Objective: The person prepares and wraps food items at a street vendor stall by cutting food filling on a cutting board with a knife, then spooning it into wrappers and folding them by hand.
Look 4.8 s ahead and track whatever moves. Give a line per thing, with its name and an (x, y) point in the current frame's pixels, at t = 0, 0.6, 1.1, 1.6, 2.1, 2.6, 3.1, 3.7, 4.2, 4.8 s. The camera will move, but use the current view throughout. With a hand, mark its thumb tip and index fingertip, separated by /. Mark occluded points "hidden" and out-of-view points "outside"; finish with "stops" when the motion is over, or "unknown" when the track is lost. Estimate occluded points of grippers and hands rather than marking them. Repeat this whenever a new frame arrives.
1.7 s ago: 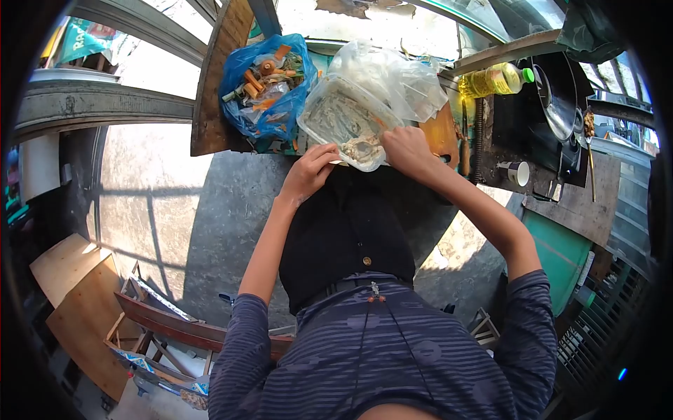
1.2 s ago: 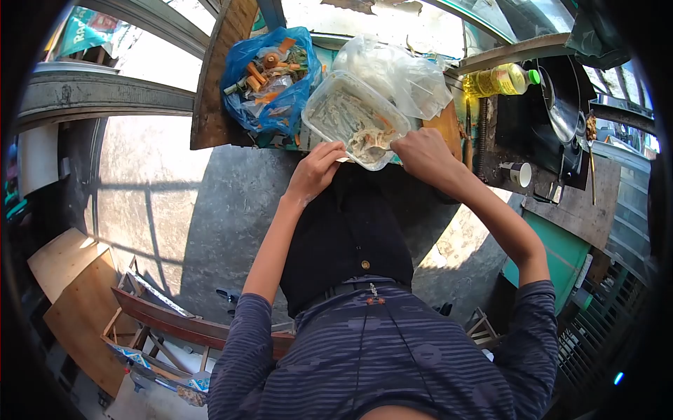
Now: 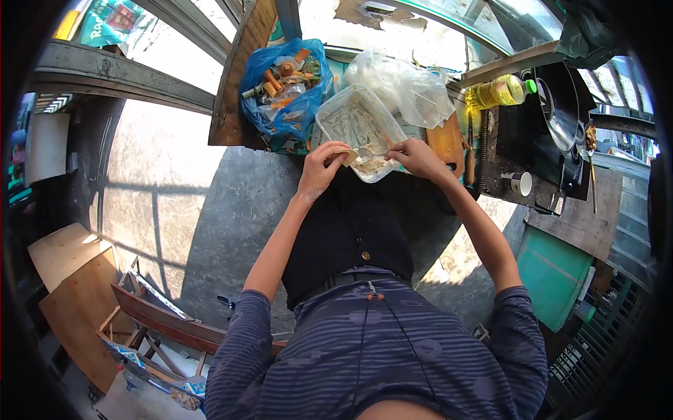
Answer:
clear plastic spoon: (379, 160) (408, 141) (412, 162) (403, 154) hidden hidden hidden hidden hidden hidden
square dumpling wrapper: (348, 156) (362, 143) (377, 153) (362, 142) (409, 154) (464, 164) (483, 193) (454, 149) stops
square dumpling wrapper: hidden hidden hidden hidden hidden hidden hidden hidden (448, 108) (469, 96)
left hand: (345, 155)/(347, 149) (349, 139)/(361, 140) (363, 141)/(377, 146) (350, 131)/(360, 137) (409, 142)/(413, 151) (466, 166)/(467, 156) (485, 197)/(487, 189) (422, 180)/(417, 166) (351, 174)/(346, 160) (354, 154)/(358, 146)
right hand: (392, 154)/(389, 156) (434, 158)/(431, 161) (432, 174)/(432, 174) (418, 164)/(419, 157) (425, 171)/(430, 152) (479, 174)/(479, 163) (492, 201)/(494, 190) (462, 159)/(464, 153) (447, 118)/(453, 105) (475, 110)/(476, 103)

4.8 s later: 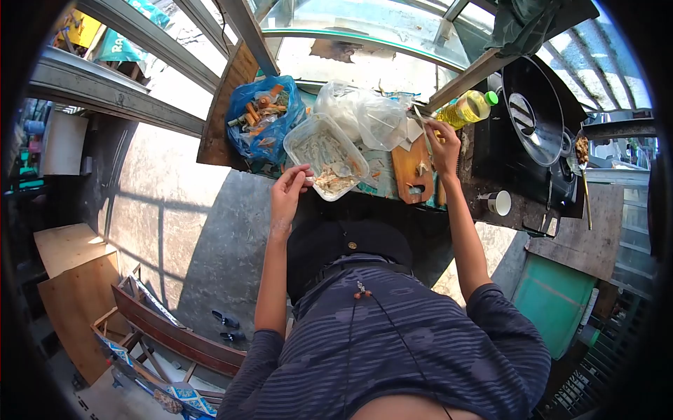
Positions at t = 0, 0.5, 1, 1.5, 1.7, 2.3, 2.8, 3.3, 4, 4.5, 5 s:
clear plastic spoon: hidden hidden (341, 174) (348, 179) (340, 179) (343, 159) (350, 169) (364, 167) hidden hidden hidden
square dumpling wrapper: (420, 115) (343, 176) (303, 171) (311, 187) (318, 186) (302, 177) (320, 161) (300, 156) (379, 192) (435, 209) (451, 210)
left hand: (301, 172)/(309, 166) (327, 175)/(338, 175) (282, 171)/(293, 169) (297, 181)/(304, 184) (305, 181)/(312, 184) (289, 174)/(296, 175) (300, 158)/(312, 158) (280, 153)/(292, 154) (381, 182)/(384, 187) (445, 210)/(444, 207) (454, 220)/(457, 203)
right hand: (427, 128)/(427, 121) (354, 187)/(351, 178) (344, 176)/(345, 163) (353, 178)/(361, 178) (343, 179)/(348, 183) (355, 166)/(348, 167) (364, 180)/(359, 177) (379, 180)/(376, 174) (394, 208)/(399, 191) (449, 222)/(452, 214) (469, 223)/(475, 210)

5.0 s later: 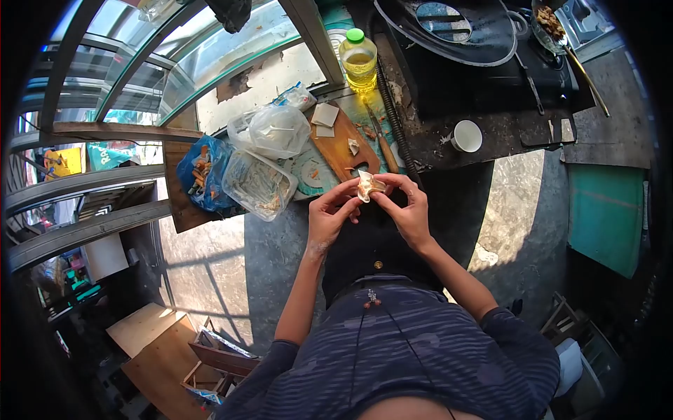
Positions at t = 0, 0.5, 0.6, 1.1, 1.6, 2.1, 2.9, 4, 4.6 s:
clear plastic spoon: hidden hidden hidden hidden (276, 191) (276, 191) hidden (265, 185) (270, 206)
square dumpling wrapper: (367, 186) (355, 192) (351, 186) (339, 149) stops
square dumpling wrapper: (325, 114) (325, 114) (325, 114) (325, 114) (324, 112) (326, 109) (226, 219) (241, 210) (247, 207)
left hand: (357, 201)/(356, 179) (348, 197)/(348, 185) (344, 191)/(344, 180) (280, 209)/(273, 199) (231, 254)/(225, 246) (220, 245)/(216, 236) (225, 221)/(233, 218) (235, 214)/(243, 212) (240, 213)/(248, 208)
right hand: (374, 197)/(377, 178) (361, 199)/(358, 185) (356, 193)/(353, 181) (338, 156)/(337, 142) (328, 116)/(335, 102) (327, 111)/(331, 106) (224, 212)/(231, 206) (267, 195)/(277, 188) (268, 209)/(275, 209)

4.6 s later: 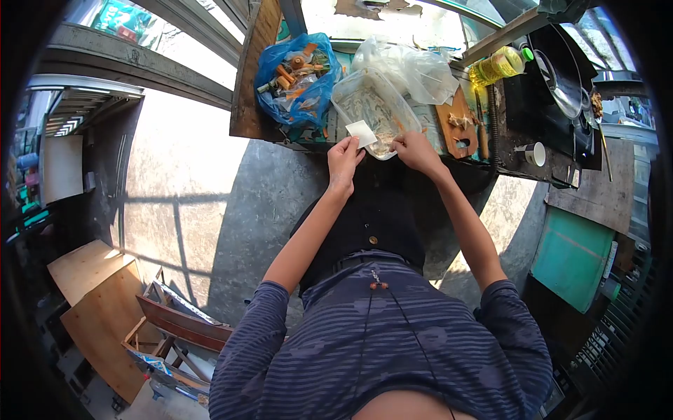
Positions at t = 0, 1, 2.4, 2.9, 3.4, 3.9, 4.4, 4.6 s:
clear plastic spoon: (390, 144) (412, 122) hidden (423, 98) stops
square dumpling wrapper: (362, 133) (384, 101) (443, 116) (489, 135) (519, 144) (526, 155) (528, 164) (529, 170)
left hand: (355, 137)/(360, 135) (377, 114)/(385, 107) (435, 119)/(435, 118) (484, 142)/(482, 133) (507, 154)/(506, 140) (508, 161)/(510, 152) (507, 169)/(512, 158) (507, 175)/(512, 165)
right hand: (394, 146)/(395, 148) (435, 135)/(428, 132) (452, 141)/(447, 119) (489, 145)/(483, 133) (522, 150)/(514, 142) (528, 160)/(521, 149) (529, 170)/(522, 152) (531, 176)/(526, 157)

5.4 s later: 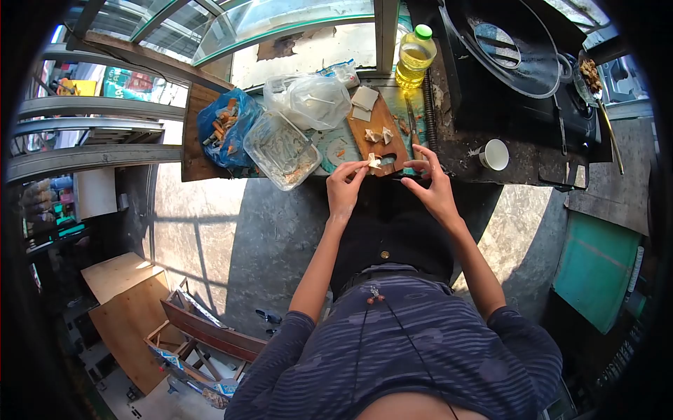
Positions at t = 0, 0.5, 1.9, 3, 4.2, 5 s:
clear plastic spoon: (297, 129) (297, 129) (271, 141) (290, 169) (266, 151) (266, 166)
square dumpling wrapper: (374, 161) (373, 145) (355, 152) stops
square dumpling wrapper: (365, 98) (365, 98) (275, 186) (282, 199) (283, 194) (259, 168)
left hand: (365, 170)/(365, 161) (367, 152)/(365, 144) (260, 191)/(264, 188) (267, 205)/(272, 200) (267, 199)/(272, 195) (229, 170)/(241, 165)
right hand: (406, 182)/(416, 147) (421, 165)/(427, 147) (275, 160)/(277, 151) (292, 168)/(298, 165) (275, 157)/(274, 162) (278, 185)/(276, 177)

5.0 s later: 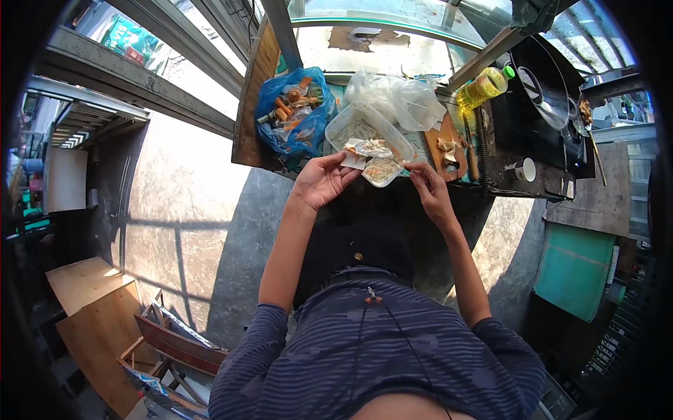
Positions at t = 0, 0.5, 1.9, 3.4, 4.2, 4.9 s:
clear plastic spoon: (386, 155) (396, 150) (390, 158) (395, 137) stops
square dumpling wrapper: (354, 159) (347, 171) (356, 163) (470, 162) (492, 178) (449, 136)
left hand: (337, 152)/(352, 149) (334, 168)/(345, 166) (342, 153)/(356, 153) (466, 152)/(468, 157) (488, 182)/(487, 173) (436, 164)/(430, 157)
right hand: (411, 175)/(405, 168) (414, 157)/(415, 156) (414, 172)/(407, 167) (481, 170)/(483, 156) (495, 184)/(495, 174) (453, 135)/(451, 130)

